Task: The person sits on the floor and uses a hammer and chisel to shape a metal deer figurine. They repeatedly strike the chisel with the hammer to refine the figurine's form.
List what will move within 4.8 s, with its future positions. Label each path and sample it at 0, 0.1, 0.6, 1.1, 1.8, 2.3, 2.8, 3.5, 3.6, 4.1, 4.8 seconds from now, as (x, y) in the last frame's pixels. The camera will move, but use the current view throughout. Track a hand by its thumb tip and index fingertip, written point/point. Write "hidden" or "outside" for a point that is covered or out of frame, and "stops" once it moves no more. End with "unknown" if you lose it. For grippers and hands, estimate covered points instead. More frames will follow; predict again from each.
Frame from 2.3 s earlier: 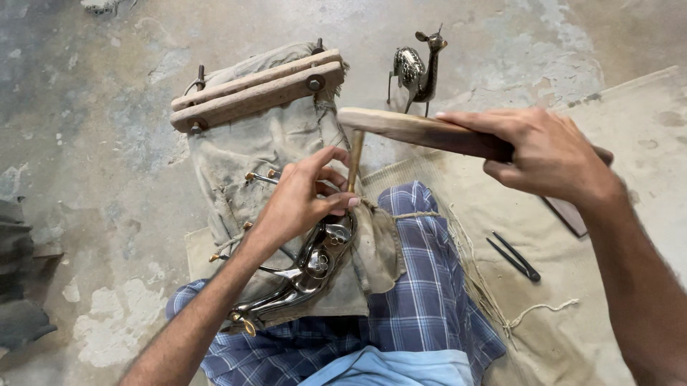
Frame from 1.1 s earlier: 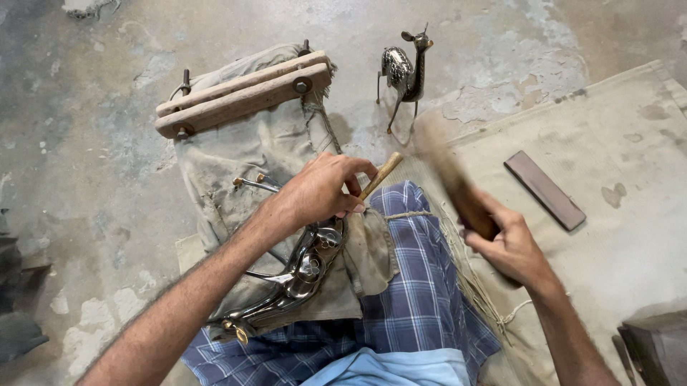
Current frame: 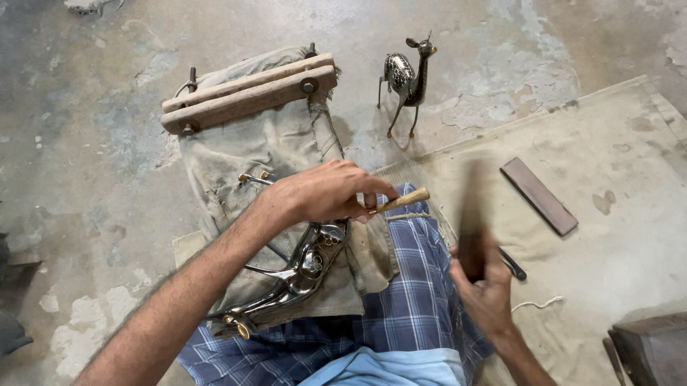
long wooden mallet stick: (472, 229) (463, 227) (487, 222) (475, 189) (484, 133) (453, 97) (494, 152) (479, 188) (470, 197) (496, 221) (494, 242)
slim brass-coloured chisel: (393, 204) (393, 206) (389, 201) (380, 183) (354, 172) (341, 170) (350, 170) (377, 182) (379, 184) (390, 200) (394, 215)
left hand: (367, 217)/(394, 197) (368, 216)/(395, 199) (364, 215)/(392, 192) (356, 206)/(375, 179) (353, 200)/(353, 163) (348, 196)/(342, 162) (350, 198)/(349, 164) (363, 205)/(376, 177) (362, 206)/(377, 178) (366, 219)/(392, 193) (362, 225)/(395, 206)
right hand: (456, 260)/(477, 221) (455, 261)/(475, 222) (458, 253)/(478, 210) (470, 221)/(477, 170) (494, 166)/(471, 114) (481, 135)/(443, 94) (490, 170)/(473, 111) (475, 229)/(480, 179) (479, 237)/(479, 183) (471, 257)/(491, 213) (459, 273)/(482, 238)

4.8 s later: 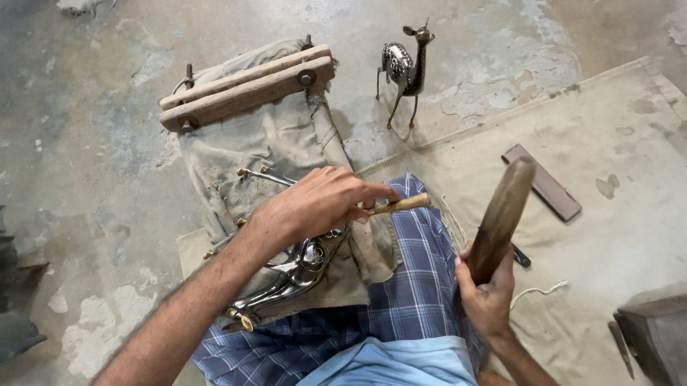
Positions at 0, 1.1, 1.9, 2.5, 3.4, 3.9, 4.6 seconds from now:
long wooden mallet stick: (496, 231) (481, 161) (460, 159) (496, 173) (491, 154) (493, 165) (492, 188)
slim brass-coloured chisel: (394, 206) (354, 186) (328, 196) (347, 188) (378, 175) (378, 178) (381, 189)
left hand: (362, 217)/(395, 198) (351, 207)/(352, 171) (339, 210)/(328, 183) (345, 205)/(346, 175) (359, 201)/(377, 161) (361, 203)/(376, 165) (358, 210)/(383, 170)
right hand: (462, 262)/(483, 227) (493, 181)/(479, 126) (481, 166)/(439, 135) (507, 182)/(470, 149) (489, 212)/(493, 149) (484, 217)/(489, 158) (489, 231)/(500, 175)

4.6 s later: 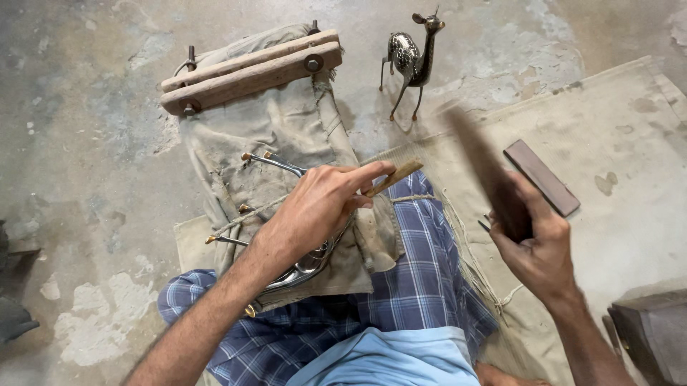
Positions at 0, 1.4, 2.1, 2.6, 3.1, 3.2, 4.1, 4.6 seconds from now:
long wooden mallet stick: (496, 184) (520, 251) (498, 255) (512, 191) (501, 200) (521, 191) (476, 140) (505, 154)
slim brass-coloured chisel: (388, 181) (395, 207) (398, 221) (369, 198) (365, 201) (363, 197) (342, 184) (361, 180)
left hand: (363, 202)/(390, 162) (367, 212)/(402, 196) (360, 212)/(399, 208) (357, 216)/(369, 182) (354, 216)/(368, 190) (353, 214)/(364, 183) (350, 201)/(339, 167) (361, 197)/(361, 160)
right hand: (491, 227)/(505, 171) (474, 264)/(496, 248) (476, 266)/(493, 248) (507, 235)/(525, 190) (532, 214)/(526, 181) (523, 211)/(528, 165) (506, 168)/(472, 122) (516, 180)/(494, 129)

